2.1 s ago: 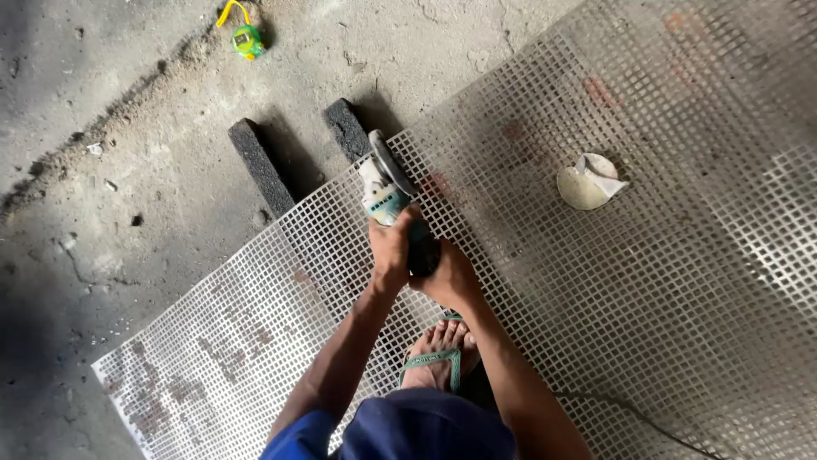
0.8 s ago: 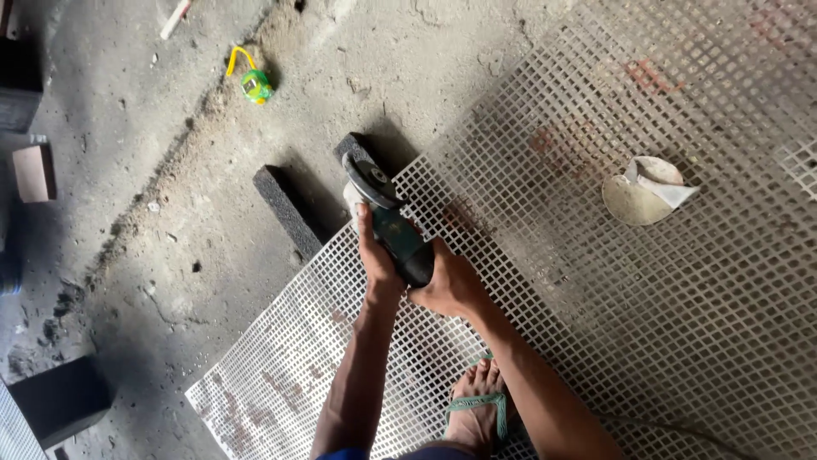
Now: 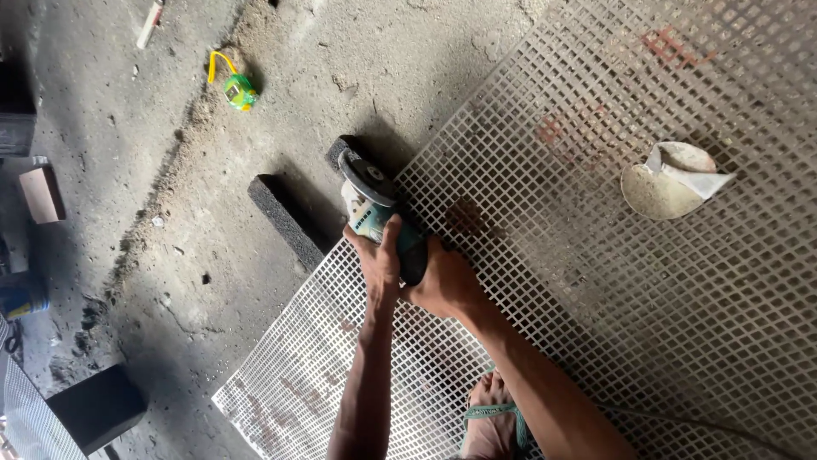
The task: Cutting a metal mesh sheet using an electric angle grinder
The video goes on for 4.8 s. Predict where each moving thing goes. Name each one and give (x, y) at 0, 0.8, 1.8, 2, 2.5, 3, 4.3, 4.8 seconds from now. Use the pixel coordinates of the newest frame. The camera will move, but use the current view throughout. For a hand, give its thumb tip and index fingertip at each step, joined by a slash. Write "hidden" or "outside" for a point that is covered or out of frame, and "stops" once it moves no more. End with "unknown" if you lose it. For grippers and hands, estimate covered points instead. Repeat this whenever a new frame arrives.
teal and black corded angle grinder: (383, 217) (383, 222) (386, 236) stops
left hand: (402, 216)/(365, 218) (406, 220)/(366, 220) (405, 232)/(370, 236) (411, 229)/(375, 234) (410, 230)/(374, 231) (407, 232)/(369, 233) (411, 233)/(371, 234) (414, 233)/(370, 233)
right hand: (402, 289)/(427, 251) (397, 294)/(427, 265) (414, 313)/(423, 266) (418, 312)/(425, 267) (417, 312)/(426, 267) (420, 309)/(429, 267) (413, 311)/(433, 266) (409, 311)/(434, 264)

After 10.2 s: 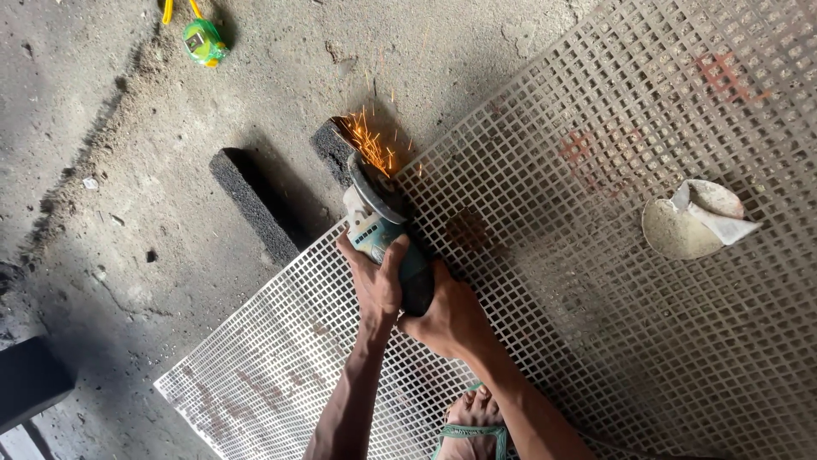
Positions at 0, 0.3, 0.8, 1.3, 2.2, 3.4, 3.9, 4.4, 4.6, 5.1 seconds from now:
teal and black corded angle grinder: (386, 234) (387, 237) (389, 239) (389, 239) (392, 243) (399, 249) (398, 251) (401, 253) stops
left hand: (411, 236)/(361, 225) (414, 237)/(361, 226) (417, 240)/(364, 227) (418, 242)/(365, 229) (418, 244)/(364, 231) (426, 253)/(373, 237) (427, 254)/(374, 239) (430, 257)/(377, 243) stops
right hand: (405, 318)/(425, 269) (406, 320)/(424, 269) (407, 320)/(423, 269) (410, 323)/(426, 276) (409, 324)/(429, 276) (410, 330)/(434, 274) (415, 337)/(434, 290) (409, 335)/(434, 289) (410, 336)/(435, 292) (415, 341)/(435, 297)

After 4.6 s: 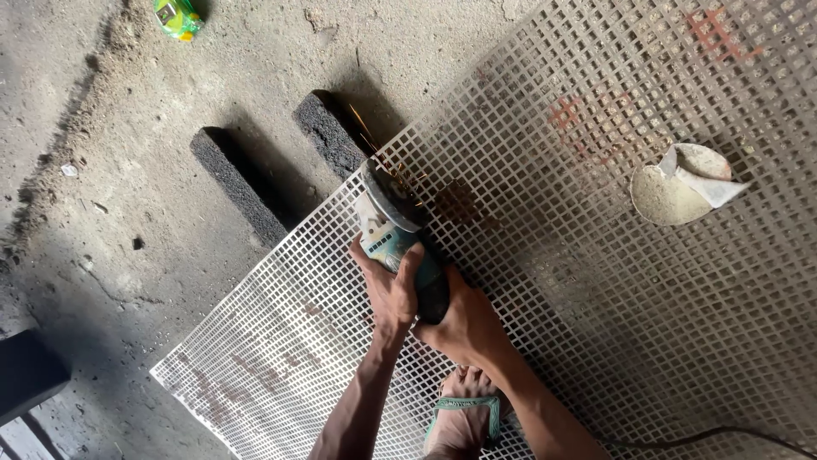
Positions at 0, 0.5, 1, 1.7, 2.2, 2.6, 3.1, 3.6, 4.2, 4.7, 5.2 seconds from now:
teal and black corded angle grinder: (398, 240) (399, 241) (400, 244) (402, 246) (404, 249) (404, 250) (408, 255) (408, 255) (412, 259) stops
left hand: (427, 242)/(372, 230) (428, 245)/(374, 233) (430, 246)/(375, 233) (430, 248)/(374, 236) (430, 252)/(375, 238) (431, 250)/(375, 237) (436, 254)/(379, 240) (438, 258)/(382, 242) (440, 259)/(384, 244) stops
right hand: (409, 322)/(433, 276) (415, 326)/(433, 281) (409, 327)/(432, 283) (419, 328)/(435, 283) (422, 333)/(434, 288) (424, 333)/(437, 291) (422, 335)/(439, 291) (420, 335)/(444, 296) (425, 343)/(446, 303) (430, 345)/(446, 304) (439, 348)/(450, 306)

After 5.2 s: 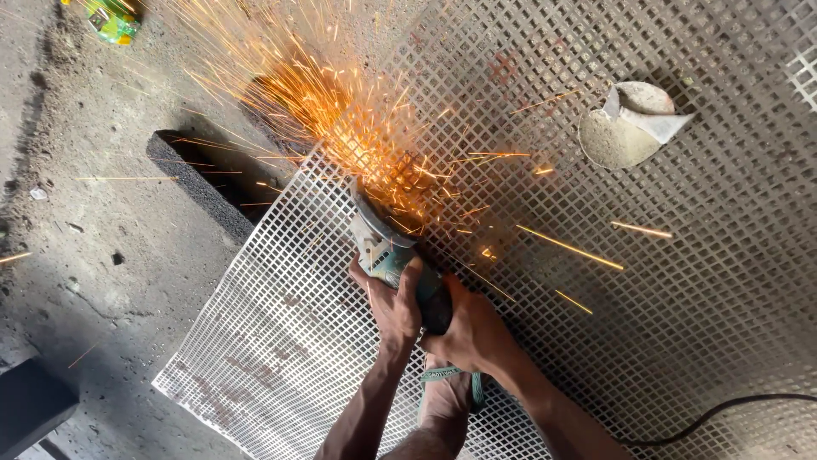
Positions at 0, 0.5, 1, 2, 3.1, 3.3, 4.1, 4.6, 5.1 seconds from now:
teal and black corded angle grinder: (397, 256) (399, 257) (402, 259) (405, 260) (401, 257) (404, 259) (380, 241) (364, 254) (524, 262)
left hand: (421, 255)/(366, 246) (425, 253)/(369, 247) (425, 257)/(371, 246) (428, 258)/(374, 250) (428, 256)/(372, 246) (431, 257)/(375, 247) (402, 239)/(351, 235) (393, 250)/(338, 241) (572, 275)/(544, 235)
right hand: (429, 341)/(437, 297) (418, 339)/(435, 294) (425, 339)/(437, 296) (428, 344)/(441, 297) (423, 341)/(437, 298) (428, 342)/(441, 301) (402, 322)/(417, 276) (409, 332)/(416, 288) (557, 384)/(588, 300)

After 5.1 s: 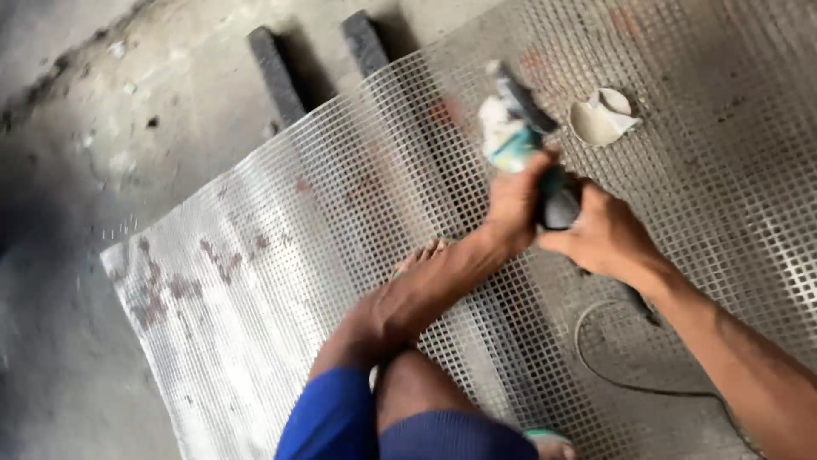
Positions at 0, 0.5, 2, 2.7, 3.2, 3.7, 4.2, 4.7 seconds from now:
teal and black corded angle grinder: (530, 151) (558, 172) (579, 150) (578, 242) (472, 268) (393, 154) (385, 121) (384, 119)
left hand: (557, 154)/(543, 158) (593, 173)/(577, 179) (610, 122)/(615, 105) (608, 238)/(586, 231) (486, 265)/(472, 261) (419, 161)/(407, 165) (399, 118)/(368, 121) (408, 126)/(366, 120)
right hand: (523, 243)/(558, 205) (563, 268)/(590, 228) outside (489, 446)/(517, 435) (516, 364)/(528, 305) (408, 229)/(421, 202) (385, 189)/(402, 160) (393, 185)/(404, 157)

